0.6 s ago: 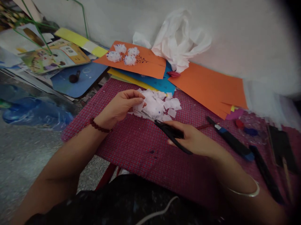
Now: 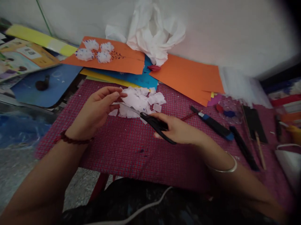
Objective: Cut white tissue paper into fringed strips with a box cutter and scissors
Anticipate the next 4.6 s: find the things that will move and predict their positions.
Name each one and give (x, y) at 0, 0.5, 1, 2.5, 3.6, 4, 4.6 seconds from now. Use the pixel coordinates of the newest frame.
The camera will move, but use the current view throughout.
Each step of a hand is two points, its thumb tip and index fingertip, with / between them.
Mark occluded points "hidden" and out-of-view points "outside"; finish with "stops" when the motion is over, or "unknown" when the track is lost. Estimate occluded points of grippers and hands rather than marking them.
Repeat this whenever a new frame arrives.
black-handled scissors: (151, 121) (173, 99) (201, 127) (262, 118) (209, 122) (210, 124) (208, 120)
left hand: (120, 94)/(122, 93) (96, 86)/(93, 83) (92, 90)/(89, 90) (177, 117)/(176, 119) (152, 113)/(155, 109) (169, 134)/(169, 137) (90, 115)/(94, 114)
right hand: (151, 136)/(145, 120) (189, 112)/(164, 111) (220, 137)/(188, 132) (296, 138)/(234, 122) (229, 137)/(198, 128) (227, 138)/(198, 129) (218, 129)/(199, 124)

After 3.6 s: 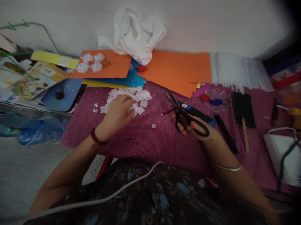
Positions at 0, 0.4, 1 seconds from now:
left hand: (134, 110)/(138, 107) (153, 126)/(154, 129) (91, 116)/(94, 115)
right hand: (192, 125)/(175, 119) (189, 126)/(174, 121) (190, 119)/(178, 116)

